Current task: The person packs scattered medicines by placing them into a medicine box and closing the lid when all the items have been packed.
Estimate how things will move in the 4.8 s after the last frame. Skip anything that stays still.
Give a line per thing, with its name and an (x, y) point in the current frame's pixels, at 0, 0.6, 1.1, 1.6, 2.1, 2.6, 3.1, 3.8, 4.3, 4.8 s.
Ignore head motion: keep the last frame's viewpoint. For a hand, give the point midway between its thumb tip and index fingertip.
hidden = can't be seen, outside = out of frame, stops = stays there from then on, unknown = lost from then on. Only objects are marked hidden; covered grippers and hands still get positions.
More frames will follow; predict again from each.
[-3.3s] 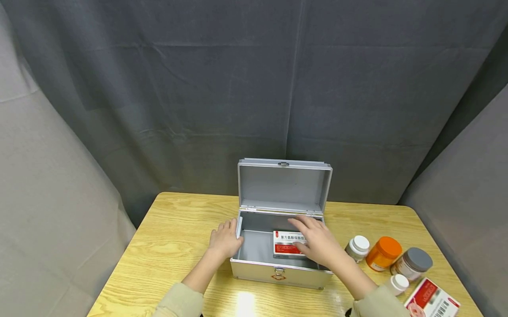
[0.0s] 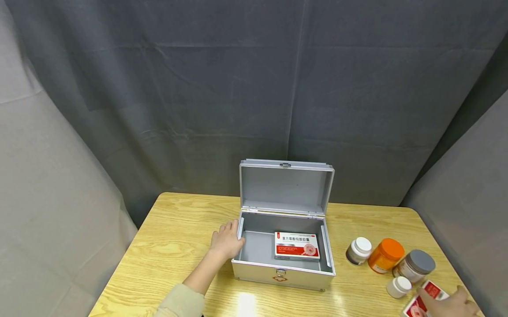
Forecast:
red and white medicine carton: (429, 304) (429, 304) (432, 305) (432, 305) (434, 303) (442, 297) (451, 287) (447, 269) (426, 255) (398, 242)

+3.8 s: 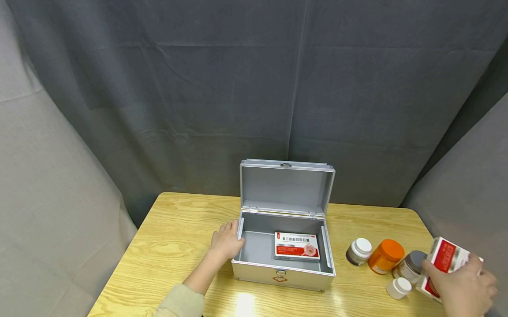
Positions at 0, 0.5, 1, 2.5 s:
red and white medicine carton: (448, 270) (427, 256) (399, 243) (328, 227)
right hand: (453, 259) (429, 240) (401, 227) (327, 215)

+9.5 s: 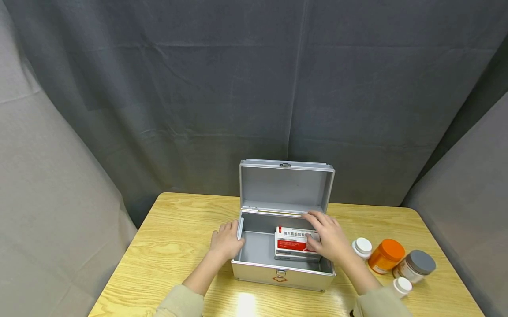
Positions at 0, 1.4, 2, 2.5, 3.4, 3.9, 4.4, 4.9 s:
dark medicine bottle with white cap: (360, 251) (360, 251) (360, 251) (358, 251) (356, 251) (354, 246) (355, 237) (355, 232)
right hand: (311, 223) (352, 228) (355, 234) (357, 238) (359, 240) (359, 235) (361, 225) (362, 220)

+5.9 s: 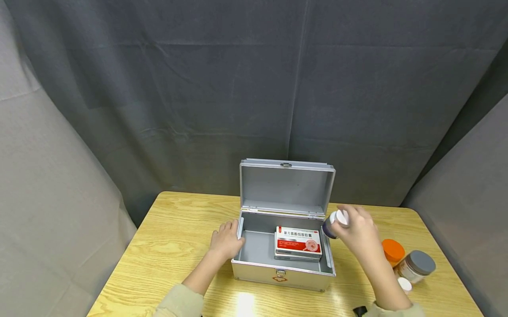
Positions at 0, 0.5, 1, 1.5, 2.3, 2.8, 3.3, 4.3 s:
dark medicine bottle with white cap: (336, 225) (320, 229) (313, 236) (310, 244) (311, 252) (309, 255) (308, 258) (310, 262)
right hand: (342, 214) (325, 218) (316, 226) (313, 232) (312, 242) (312, 244) (309, 247) (309, 258)

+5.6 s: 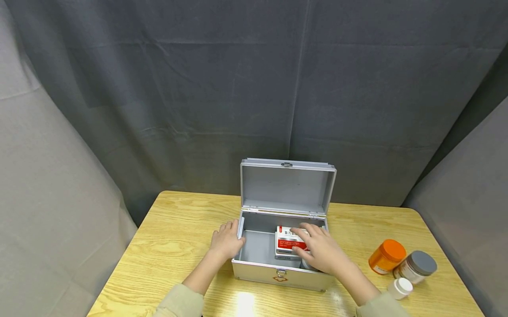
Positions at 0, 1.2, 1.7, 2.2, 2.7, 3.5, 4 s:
right hand: (298, 236) (353, 233) (381, 245) (406, 261) (412, 271) (406, 277) (403, 280)

